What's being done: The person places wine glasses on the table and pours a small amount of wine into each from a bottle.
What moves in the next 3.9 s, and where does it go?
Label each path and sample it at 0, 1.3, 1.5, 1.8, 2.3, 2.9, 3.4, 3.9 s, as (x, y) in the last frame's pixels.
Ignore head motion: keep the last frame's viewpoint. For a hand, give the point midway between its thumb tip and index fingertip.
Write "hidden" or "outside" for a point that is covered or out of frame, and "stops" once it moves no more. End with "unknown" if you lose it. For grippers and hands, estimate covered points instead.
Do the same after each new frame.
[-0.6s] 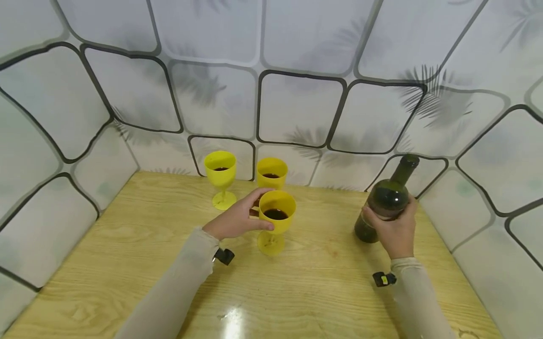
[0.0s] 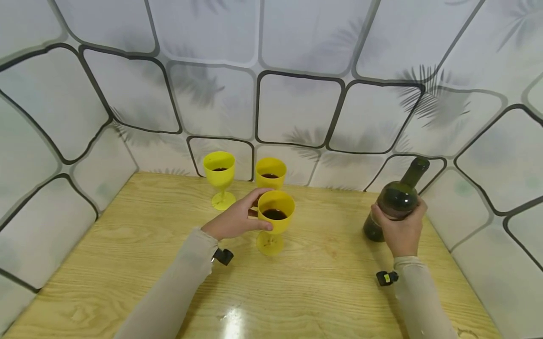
yellow plastic wine glass: (275, 218) (275, 219) (275, 218) (275, 218) (277, 219) (306, 214) (319, 199) (325, 189)
green wine bottle: (396, 202) (400, 202) (400, 202) (398, 200) (394, 194) stops
left hand: (275, 206) (276, 205) (275, 206) (276, 206) (278, 207) (306, 202) (319, 187) (326, 176)

